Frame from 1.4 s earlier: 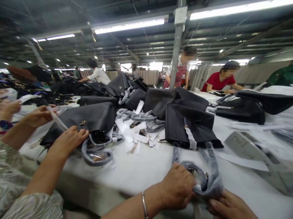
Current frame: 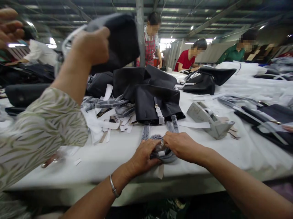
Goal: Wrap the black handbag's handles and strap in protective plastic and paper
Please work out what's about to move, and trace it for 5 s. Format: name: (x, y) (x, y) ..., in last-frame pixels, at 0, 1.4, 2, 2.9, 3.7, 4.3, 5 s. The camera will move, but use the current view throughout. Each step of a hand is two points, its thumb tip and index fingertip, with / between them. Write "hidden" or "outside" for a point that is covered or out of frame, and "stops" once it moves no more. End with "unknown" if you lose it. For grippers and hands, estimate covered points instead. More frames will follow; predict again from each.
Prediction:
plastic-wrapped coiled strap and bag handles: (162, 149) (160, 149) (160, 147) (163, 149) (161, 149) (160, 148) (156, 151)
left hand: (160, 162)/(162, 144) (162, 162)/(164, 154) (162, 160)/(164, 154) (161, 156)/(163, 154) (161, 155)/(164, 148) (160, 148)/(165, 146) (160, 142)/(159, 146)
right hand: (167, 145)/(165, 147) (166, 157)/(162, 159) (168, 159)/(162, 155) (167, 180)/(165, 183) (165, 163)/(163, 158) (165, 161)/(163, 157) (165, 160)/(163, 158)

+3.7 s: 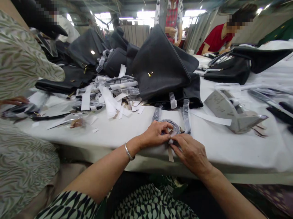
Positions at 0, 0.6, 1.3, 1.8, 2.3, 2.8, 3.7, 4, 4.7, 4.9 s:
plastic-wrapped coiled strap and bag handles: (170, 131) (170, 130) (165, 133) (163, 130) (167, 131) (168, 131) (163, 129) (165, 129) stops
brown cardboard strip: (171, 155) (171, 155) (168, 151) (140, 93) hidden hidden hidden hidden hidden hidden
left hand: (170, 136)/(173, 131) (170, 130)/(174, 130) (171, 125)/(169, 128) (128, 80)/(130, 81) (168, 146)/(166, 139) (167, 144)/(166, 142) (166, 144)/(164, 142) (169, 142)/(165, 141) (169, 138)/(169, 134) (169, 138)/(169, 136)
right hand: (173, 144)/(172, 139) (173, 143)/(172, 139) (173, 141)/(171, 139) (172, 141)/(169, 138) (173, 143)/(168, 138) (178, 131)/(174, 131) (169, 132)/(169, 135) (170, 132)/(168, 133) (170, 128)/(169, 130) (171, 128)/(169, 131)

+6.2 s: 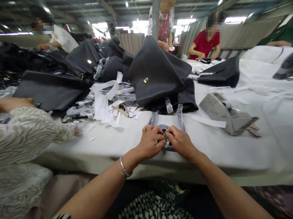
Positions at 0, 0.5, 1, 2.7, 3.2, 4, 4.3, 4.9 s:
left hand: (165, 141)/(165, 144) (164, 142)/(162, 143) (162, 142)/(164, 139) (165, 147)/(168, 143) (164, 147)/(166, 144) (165, 148)/(163, 143) (163, 147)/(163, 144) (162, 147)/(166, 144)
right hand: (167, 133)/(167, 135) (167, 138)/(166, 140) (167, 153)/(160, 147) (249, 107)/(252, 112) unknown

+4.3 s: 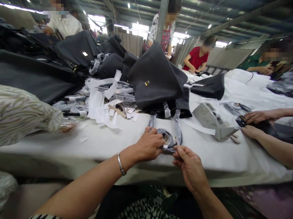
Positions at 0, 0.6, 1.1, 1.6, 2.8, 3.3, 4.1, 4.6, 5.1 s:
plastic-wrapped coiled strap and bag handles: (166, 141) (167, 141) (166, 140) (166, 140) (167, 140) (170, 136) (165, 128) (169, 132) (170, 127)
left hand: (162, 151)/(162, 148) (161, 151)/(164, 148) (161, 150)/(164, 147) (162, 150)/(163, 148) (162, 149)/(166, 145) (164, 141)/(164, 136) (161, 132)/(162, 130) (163, 133)/(163, 131) (164, 132)/(164, 129)
right hand: (178, 147)/(175, 149) (167, 149)/(166, 156) (166, 149)/(163, 154) (171, 151)/(169, 156) (163, 155)/(164, 157) (166, 147)/(166, 148) (162, 136)/(163, 138) (164, 136)/(167, 138) (173, 144)/(170, 140)

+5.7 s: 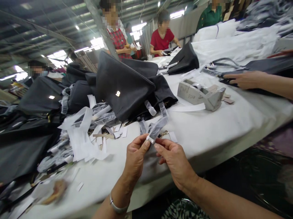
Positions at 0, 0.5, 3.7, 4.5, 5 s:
plastic-wrapped coiled strap and bag handles: (156, 131) (162, 137) (168, 72) stops
black handbag with gold clasp: (124, 86) (124, 86) (110, 82) (148, 108) (132, 112)
left hand: (149, 141)/(149, 135) (155, 149)/(156, 141) (127, 95)/(126, 88) (196, 126)/(187, 120) (83, 200)/(96, 177)
right hand: (155, 144)/(153, 140) (153, 146)/(151, 140) (126, 69)/(125, 76) (148, 89)/(150, 92) (155, 147)/(137, 146)

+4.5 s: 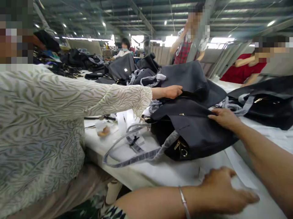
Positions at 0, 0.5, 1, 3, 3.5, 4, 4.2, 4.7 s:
black handbag with gold clasp: (195, 129) (190, 127) (196, 126) (208, 133) (205, 131) stops
white protective paper strip: hidden hidden hidden (177, 158) (181, 160) (185, 158) (195, 147) (200, 145)
left hand: (255, 194)/(238, 177) (121, 153)/(133, 147) (133, 177)/(135, 159) (185, 143)/(189, 146) (186, 147)/(188, 153) unknown
right hand: (209, 114)/(208, 117) (186, 168)/(174, 154) (197, 149)/(191, 147) (198, 167)/(195, 152) (188, 176)/(180, 169) (193, 159)/(190, 156) (195, 147)/(197, 145) (225, 141)/(217, 142)

